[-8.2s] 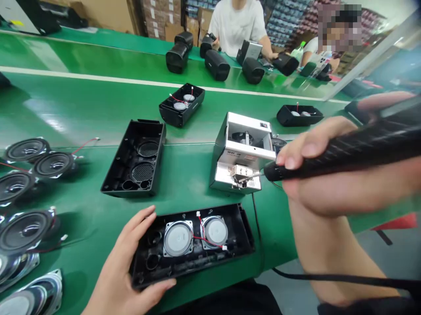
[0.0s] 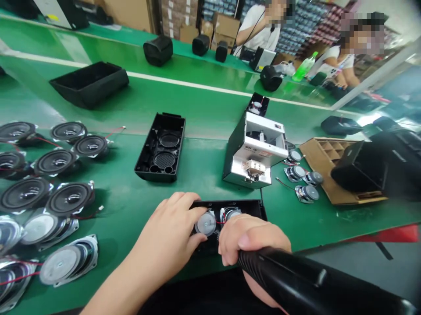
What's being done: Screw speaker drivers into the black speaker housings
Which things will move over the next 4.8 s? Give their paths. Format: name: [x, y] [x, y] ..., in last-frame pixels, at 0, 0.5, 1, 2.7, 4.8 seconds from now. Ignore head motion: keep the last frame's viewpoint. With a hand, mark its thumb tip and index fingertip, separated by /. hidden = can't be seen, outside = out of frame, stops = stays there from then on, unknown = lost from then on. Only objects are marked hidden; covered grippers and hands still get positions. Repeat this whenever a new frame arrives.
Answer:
black electric screwdriver: [322, 284] [379, 136] [348, 136] [241, 172] hidden
black speaker housing: [227, 223] [224, 224] [224, 223] [213, 228] [219, 223]
left hand: [195, 231]/[204, 216] [195, 227]/[205, 211] [195, 225]/[205, 210] [204, 262]/[182, 192] [198, 248]/[179, 191]
right hand: [250, 277]/[239, 248] outside/[364, 114] [410, 132]/[327, 121] [279, 173]/[206, 158] unknown

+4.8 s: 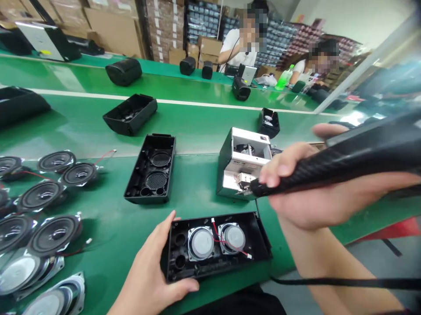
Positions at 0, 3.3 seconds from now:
black speaker housing: [217, 245] [225, 253]
left hand: [196, 276]/[173, 214] [195, 288]/[179, 217]

